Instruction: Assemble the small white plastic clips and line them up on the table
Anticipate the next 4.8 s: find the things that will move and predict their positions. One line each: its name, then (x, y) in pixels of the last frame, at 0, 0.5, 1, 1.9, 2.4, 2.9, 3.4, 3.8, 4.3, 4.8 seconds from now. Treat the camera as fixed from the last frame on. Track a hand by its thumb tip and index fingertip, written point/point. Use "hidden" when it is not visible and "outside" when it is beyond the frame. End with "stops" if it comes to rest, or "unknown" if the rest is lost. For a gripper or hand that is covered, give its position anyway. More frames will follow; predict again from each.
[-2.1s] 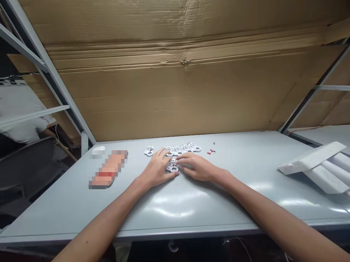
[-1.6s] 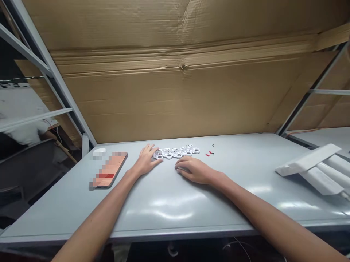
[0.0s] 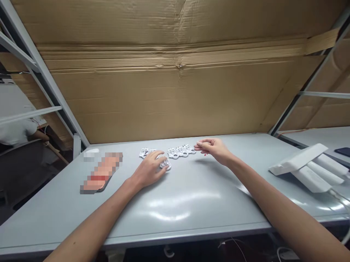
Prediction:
white plastic clip: (166, 164) (165, 164) (170, 168) (177, 173) (175, 171) (172, 168) (168, 165) (163, 157) (163, 154) (161, 152)
white plastic clip: (173, 153) (173, 153) (173, 153) (173, 153) (173, 153) (173, 153) (173, 153) (173, 153) (173, 153) (173, 163)
tiny red plastic insert: (196, 148) (191, 153) (186, 154) hidden hidden hidden hidden hidden hidden hidden
left hand: (167, 166)/(168, 161) (168, 168)/(170, 161) (171, 171)/(174, 165) (178, 178)/(179, 168) (176, 177)/(177, 169) (173, 174)/(173, 167) (171, 172)/(168, 162) (165, 163)/(164, 154) (170, 170)/(170, 165) (168, 168)/(169, 160)
right hand: (195, 143)/(197, 147) (191, 148)/(186, 146) (186, 153)/(185, 155) (179, 162)/(177, 163) (178, 168)/(174, 171) (183, 172)/(172, 170) (177, 175)/(169, 168) (177, 172)/(172, 168) (177, 175)/(172, 160) (181, 170)/(174, 166)

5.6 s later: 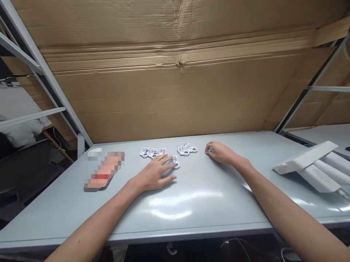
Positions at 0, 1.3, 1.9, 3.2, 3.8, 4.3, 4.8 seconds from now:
tiny red plastic insert: (207, 152) (184, 151) (184, 154) hidden hidden hidden hidden
left hand: (175, 178)/(178, 166) (174, 179)/(177, 165) (173, 176)/(175, 163) (172, 177)/(178, 174) stops
right hand: (208, 152)/(207, 155) (188, 150)/(185, 150) (185, 151)/(183, 154) (183, 162)/(182, 167) (185, 164)/(179, 165) (185, 165)/(178, 165) (181, 175)/(175, 161)

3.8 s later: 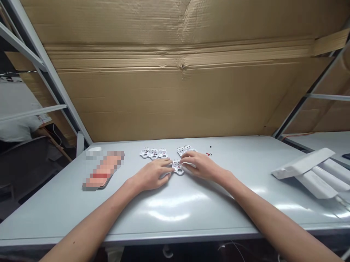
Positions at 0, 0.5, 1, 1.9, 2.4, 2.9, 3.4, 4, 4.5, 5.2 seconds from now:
white plastic clip: (178, 167) (178, 168) (177, 167) (175, 158) (170, 155) (175, 155) (172, 156) stops
white plastic clip: (182, 151) (182, 151) (182, 151) (182, 151) (182, 151) (182, 152) (181, 153) (182, 159) (174, 169) (175, 169)
left hand: (170, 174)/(177, 174) (173, 176)/(178, 176) (172, 176)/(176, 174) (168, 167)/(168, 160) (168, 167)/(168, 160) (172, 171)/(172, 160) (174, 174)/(176, 160) (173, 170)/(172, 157) (170, 173)/(172, 162) (174, 181)/(179, 170)
right hand: (185, 165)/(179, 167) (185, 166)/(178, 166) (181, 176)/(176, 162) (178, 180)/(173, 166) (174, 171)/(172, 156) (186, 162)/(182, 160) (184, 167)/(178, 161) (186, 165)/(180, 158) (177, 176)/(172, 164) (208, 156)/(211, 158)

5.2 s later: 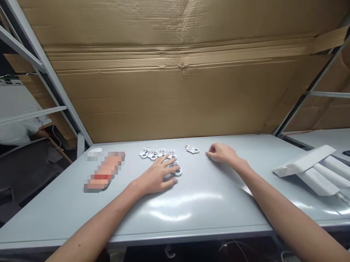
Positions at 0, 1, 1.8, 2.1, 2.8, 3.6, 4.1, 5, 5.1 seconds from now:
white plastic clip: (177, 169) (177, 170) (176, 170) (176, 169) (178, 172) (177, 172) (177, 170) (183, 156) (182, 155)
tiny red plastic insert: (207, 154) (182, 157) (180, 157) (180, 159) hidden hidden hidden hidden hidden
left hand: (176, 181)/(180, 170) (175, 176)/(177, 164) (174, 176)/(176, 163) (174, 175)/(176, 164) (176, 177)/(179, 167) (176, 177)/(179, 167) (176, 176)/(178, 165) (175, 174)/(175, 160) (174, 174)/(175, 160)
right hand: (209, 155)/(212, 157) (182, 161)/(178, 160) (182, 157)/(178, 157) (180, 159)/(178, 159) (180, 169)/(177, 171) (181, 170)/(178, 176) (183, 173)/(177, 173) (186, 162)/(184, 161) (185, 160)/(182, 158)

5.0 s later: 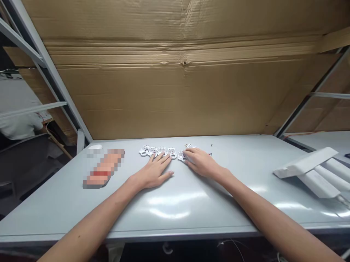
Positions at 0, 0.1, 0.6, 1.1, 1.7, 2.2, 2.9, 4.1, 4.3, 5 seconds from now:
white plastic clip: (190, 146) (190, 146) (190, 146) (191, 148) (194, 152) (183, 161) (174, 172) (171, 172) (172, 170) (173, 169)
tiny red plastic insert: (211, 154) (211, 154) (211, 154) hidden hidden hidden (206, 155) (180, 156) (179, 157) hidden
left hand: (174, 173)/(174, 159) (174, 172)/(174, 158) (173, 171)/(175, 158) (174, 172)/(175, 160) (173, 172)/(175, 164) (165, 164)/(170, 159) (176, 177)/(175, 165) (175, 180)/(173, 168) (176, 179)/(174, 166) (174, 176)/(174, 165)
right hand: (185, 160)/(183, 160) (185, 159)/(181, 157) (184, 165)/(180, 163) (192, 155)/(184, 150) (196, 157)/(188, 149) (184, 167)/(179, 154) (208, 155)/(208, 153) (181, 156)/(179, 158) (179, 157)/(178, 160) (176, 168)/(172, 170)

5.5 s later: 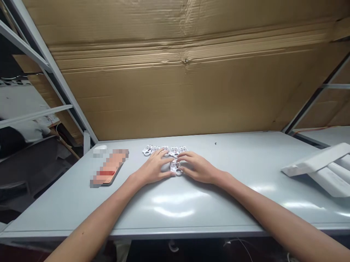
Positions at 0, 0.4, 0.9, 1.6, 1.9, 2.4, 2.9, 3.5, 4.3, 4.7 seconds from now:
white plastic clip: (176, 168) (180, 168) (197, 149) (192, 148) (193, 148) (194, 146) stops
left hand: (175, 174)/(176, 160) (167, 163)/(165, 152) (164, 160)/(160, 149) unknown
right hand: (181, 169)/(174, 164) (180, 174)/(173, 163) (197, 152)/(193, 146) (178, 170)/(178, 155) (176, 169)/(176, 154) (182, 162)/(180, 152) (203, 146)/(200, 142) (198, 150)/(195, 146) (181, 165)/(181, 153) (182, 163)/(181, 151)

